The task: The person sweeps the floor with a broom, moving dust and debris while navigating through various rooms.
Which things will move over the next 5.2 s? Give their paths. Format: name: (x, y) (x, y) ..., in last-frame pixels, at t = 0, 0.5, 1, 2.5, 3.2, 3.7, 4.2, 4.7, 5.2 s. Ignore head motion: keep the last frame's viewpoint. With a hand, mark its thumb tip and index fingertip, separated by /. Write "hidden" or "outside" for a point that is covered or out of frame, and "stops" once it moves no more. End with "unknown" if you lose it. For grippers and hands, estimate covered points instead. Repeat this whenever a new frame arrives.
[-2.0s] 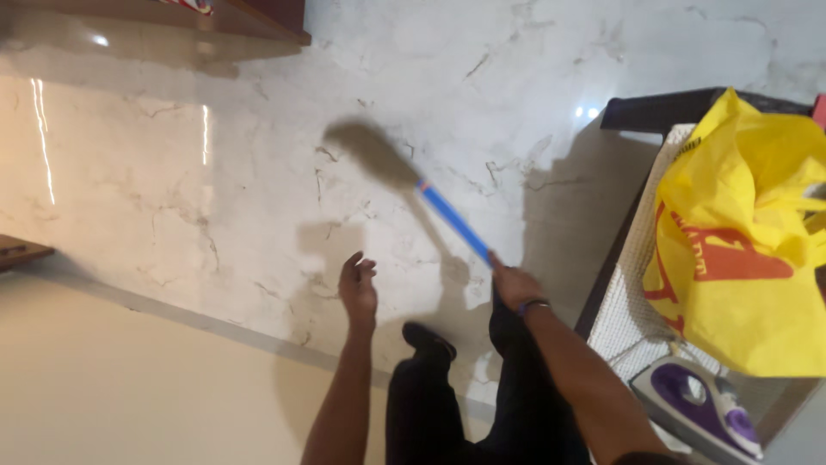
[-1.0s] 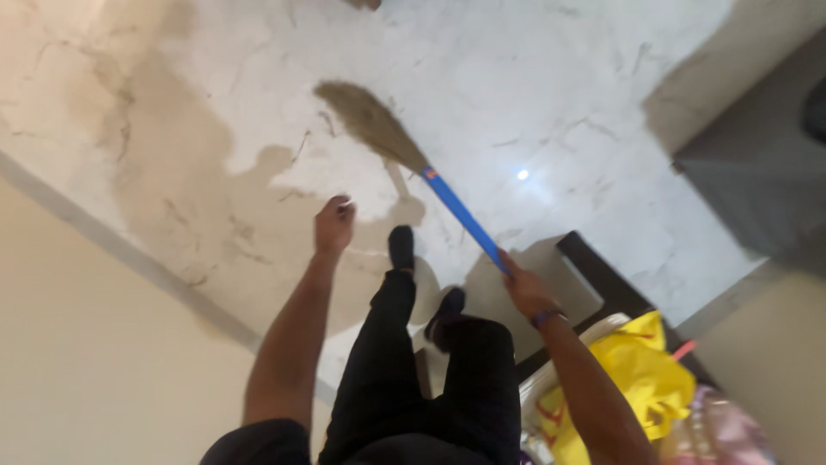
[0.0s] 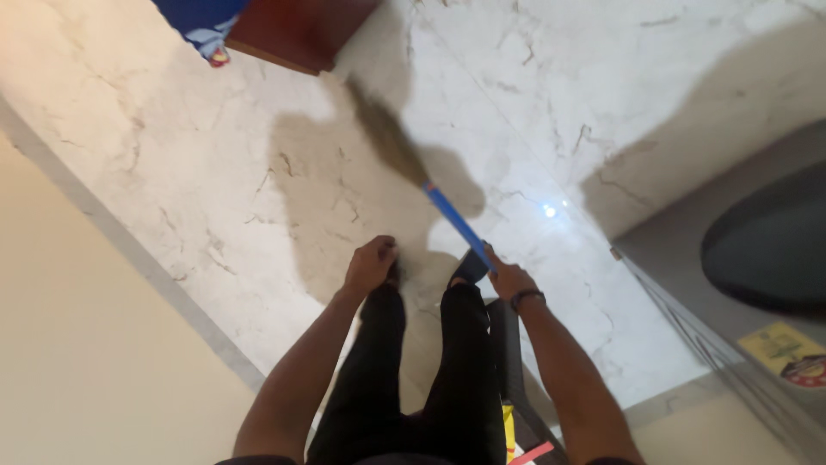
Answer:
grass broom with blue handle: (431, 191) (721, 60) (525, 74) outside outside outside outside outside (416, 138)
left hand: (395, 249)/(392, 238) (412, 210)/(407, 204) (464, 152)/(457, 150) outside outside outside outside (541, 103)/(527, 107) (410, 241)/(405, 239)
right hand: (493, 275)/(492, 245) (658, 190)/(678, 176) (586, 176)/(588, 153) outside outside outside outside outside (525, 157)/(509, 135)

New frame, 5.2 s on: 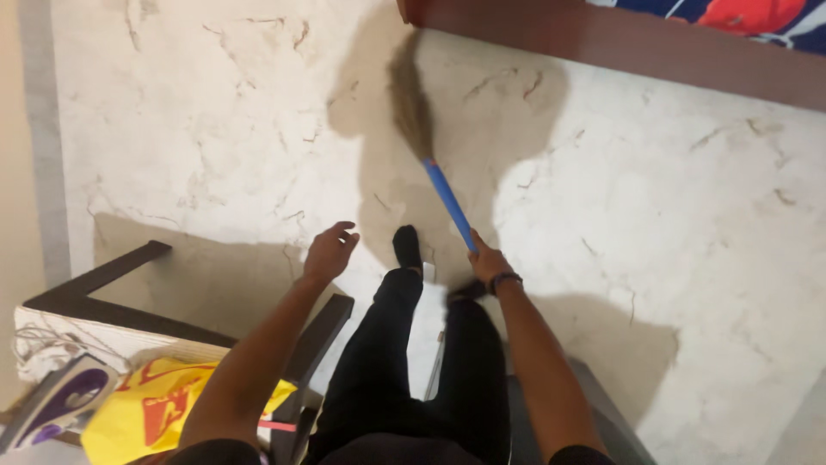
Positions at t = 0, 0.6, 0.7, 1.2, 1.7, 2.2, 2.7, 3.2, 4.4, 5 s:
grass broom with blue handle: (430, 164) (372, 171) (365, 158) (278, 142) (217, 12) outside (277, 29) outside outside outside
left hand: (361, 236)/(356, 226) (344, 260)/(347, 263) (298, 257)/(300, 251) (178, 167)/(179, 158) (127, 115)/(130, 105) (142, 76)/(135, 86) (172, 88)/(164, 98) outside (63, 18)/(57, 42) outside
right hand: (472, 255)/(478, 231) (360, 258)/(363, 247) (341, 242)/(349, 230) (260, 174)/(264, 146) (220, 94)/(217, 55) (241, 36)/outside outside outside outside outside

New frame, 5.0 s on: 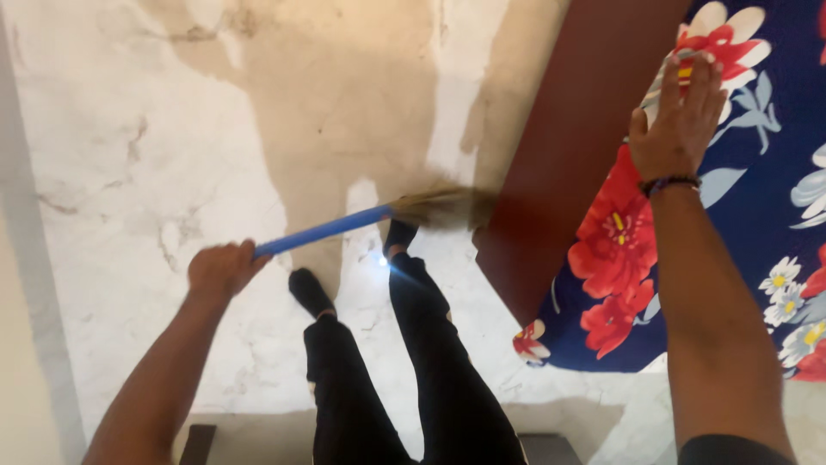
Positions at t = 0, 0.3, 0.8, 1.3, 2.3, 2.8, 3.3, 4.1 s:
grass broom with blue handle: (387, 211) (371, 22) (445, 135) outside (240, 108) (211, 277) (136, 85) outside
left hand: (268, 253)/(243, 254) (280, 123)/(255, 140) (334, 210)/(308, 219) outside/(262, 29) (337, 273)/(349, 289) (320, 322)/(345, 331) (237, 243)/(247, 255) (195, 154)/(206, 188)
right hand: (639, 117)/(672, 70) (666, 80)/(690, 28) (666, 34)/outside (676, 37)/outside outside (286, 31)/outside outside outside

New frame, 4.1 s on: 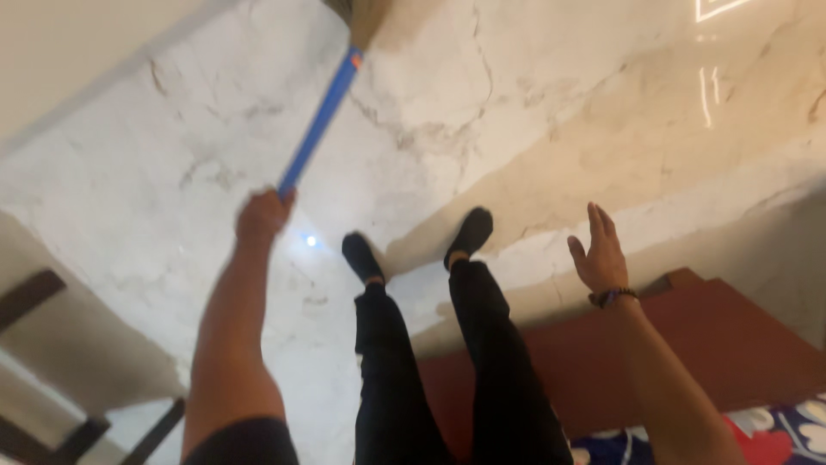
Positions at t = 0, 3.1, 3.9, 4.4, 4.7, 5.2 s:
grass broom with blue handle: (355, 57) outside outside (479, 93) (425, 79) (777, 74)
left hand: (292, 197)/(274, 214) outside (529, 38)/(508, 31) (415, 260)/(395, 247) (418, 227)/(402, 231) (657, 216)/(634, 205)
right hand: (570, 239)/(592, 205) outside outside outside outside outside

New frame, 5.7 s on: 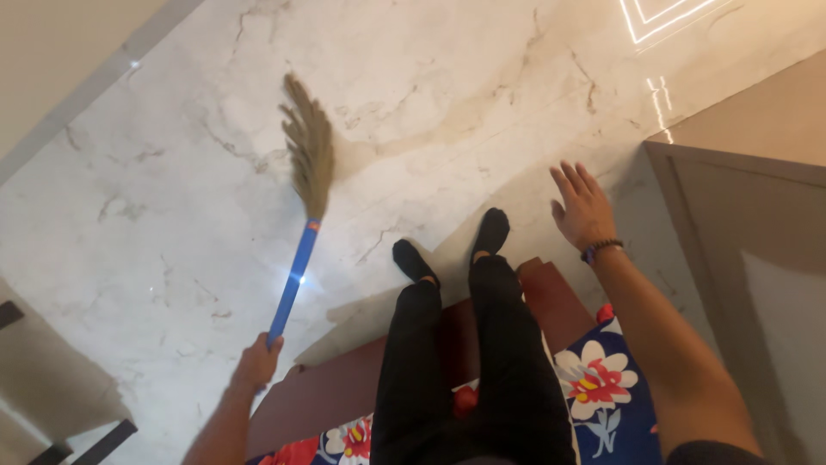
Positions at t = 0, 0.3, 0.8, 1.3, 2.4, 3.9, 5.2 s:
grass broom with blue handle: (314, 225) (396, 179) (431, 149) (539, 111) outside outside outside
left hand: (281, 332)/(272, 332) (343, 279)/(335, 269) (364, 276)/(351, 264) (465, 208)/(449, 213) outside outside outside
right hand: (555, 200)/(555, 167) (517, 195)/(518, 158) (576, 189)/(587, 146) (572, 227)/(586, 189) (499, 162)/(529, 144) (737, 12)/outside outside

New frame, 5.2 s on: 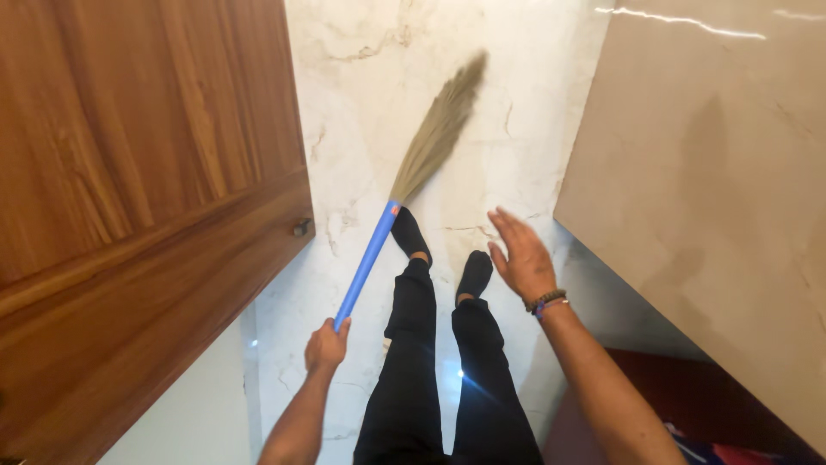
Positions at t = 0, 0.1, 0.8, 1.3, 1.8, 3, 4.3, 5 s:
grass broom with blue handle: (394, 208) (386, 184) (423, 51) (444, 90) outside outside outside outside
left hand: (347, 315)/(335, 322) (353, 295)/(342, 305) (433, 219)/(414, 201) (427, 192)/(430, 191) (486, 104)/(489, 107) (485, 22)/(487, 35) outside outside
right hand: (491, 246)/(492, 213) (472, 260)/(473, 227) (545, 189)/(560, 163) (572, 72)/(583, 66) outside (631, 45)/(646, 54) outside outside

